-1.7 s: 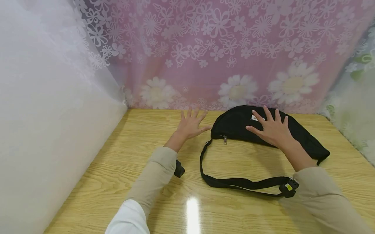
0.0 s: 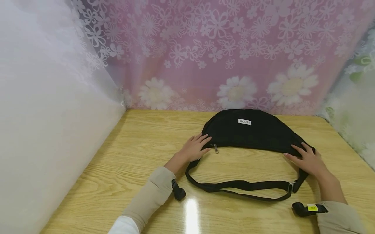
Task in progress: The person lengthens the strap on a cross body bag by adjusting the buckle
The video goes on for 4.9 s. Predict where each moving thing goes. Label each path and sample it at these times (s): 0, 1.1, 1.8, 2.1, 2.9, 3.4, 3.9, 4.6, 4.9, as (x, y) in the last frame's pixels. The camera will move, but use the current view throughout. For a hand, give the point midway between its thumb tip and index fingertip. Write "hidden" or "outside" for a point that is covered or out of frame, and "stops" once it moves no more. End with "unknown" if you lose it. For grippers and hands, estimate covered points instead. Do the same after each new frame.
black crossbody bag with adjustable strap: (250, 132) (241, 132) (234, 132) (233, 132) (228, 133) stops
right hand: (292, 150) (289, 151) (281, 152) (280, 152) (259, 156) (217, 202) (227, 195) (241, 162) (240, 160)

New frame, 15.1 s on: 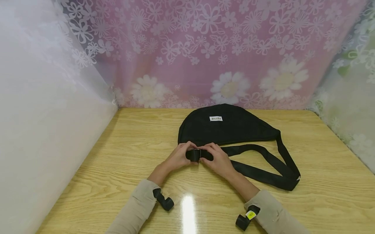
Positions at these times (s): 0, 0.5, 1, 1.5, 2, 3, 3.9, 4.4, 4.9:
left hand: (201, 155) (200, 154) (199, 155) (198, 151) (196, 150) (195, 149) stops
right hand: (203, 154) (202, 154) (201, 155) (202, 155) (202, 156) (206, 157) (210, 158) (216, 157) (218, 158)

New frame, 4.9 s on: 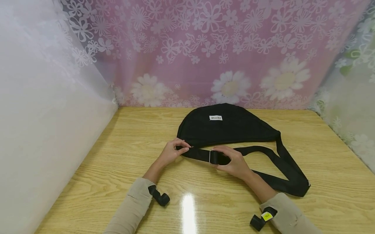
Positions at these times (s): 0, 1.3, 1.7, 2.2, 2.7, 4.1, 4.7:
left hand: (193, 148) (189, 145) (190, 145) (210, 153) (219, 156) stops
right hand: (218, 158) (220, 157) (221, 158) (221, 156) (222, 156) (225, 153) (225, 154)

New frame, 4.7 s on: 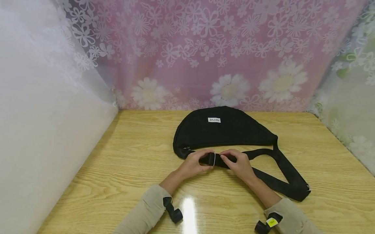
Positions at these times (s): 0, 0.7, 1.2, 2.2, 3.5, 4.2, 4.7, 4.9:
right hand: (224, 156) (224, 156) (224, 156) (225, 156) (222, 157) (217, 160) stops

